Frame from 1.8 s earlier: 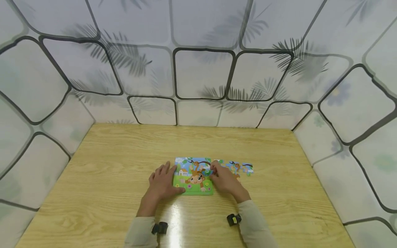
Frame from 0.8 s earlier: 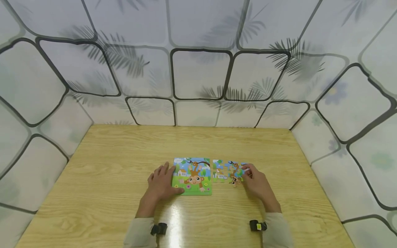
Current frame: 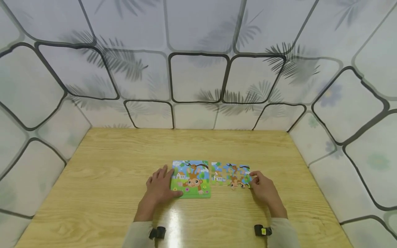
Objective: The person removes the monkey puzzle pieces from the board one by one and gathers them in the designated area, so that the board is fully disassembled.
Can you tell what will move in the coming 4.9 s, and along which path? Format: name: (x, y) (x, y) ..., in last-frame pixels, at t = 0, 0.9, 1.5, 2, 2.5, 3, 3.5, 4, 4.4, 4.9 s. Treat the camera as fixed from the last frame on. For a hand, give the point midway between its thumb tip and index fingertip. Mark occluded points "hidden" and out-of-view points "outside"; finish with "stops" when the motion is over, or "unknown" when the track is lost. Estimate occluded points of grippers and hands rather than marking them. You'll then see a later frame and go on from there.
green corner puzzle piece with yellow and pink flowers: (177, 188) (177, 188) (177, 188) (177, 188) (176, 189) (176, 189) (176, 188) (176, 189) (177, 188) (198, 188)
right hand: (251, 178) (217, 175) (188, 185) (181, 189) (181, 189) (181, 188) (180, 188) (182, 187) (183, 184) (203, 181)

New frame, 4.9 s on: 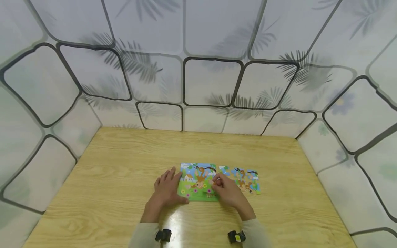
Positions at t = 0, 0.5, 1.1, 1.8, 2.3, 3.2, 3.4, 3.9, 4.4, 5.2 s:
green corner puzzle piece with yellow and pink flowers: (207, 191) (223, 195) (224, 199) hidden hidden (225, 200) stops
green edge puzzle piece with monkey chin: (195, 196) (195, 196) (195, 196) (195, 196) (198, 193) (228, 194) (235, 196) (242, 199) (241, 200) (246, 202)
right hand: (212, 184) (228, 191) (225, 192) (201, 190) (201, 189) (230, 188) (237, 190) (245, 194) (240, 194) (211, 190)

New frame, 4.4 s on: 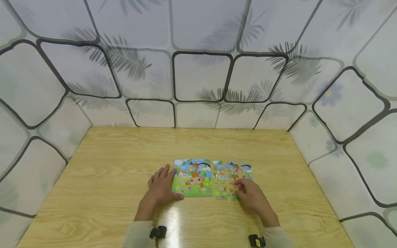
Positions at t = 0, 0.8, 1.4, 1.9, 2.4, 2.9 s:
green corner puzzle piece with yellow flower: (207, 189) (207, 189) (206, 187) (211, 185) (235, 187) (249, 191)
right hand: (234, 188) (205, 185) (206, 185) (213, 182) (236, 183) (251, 186)

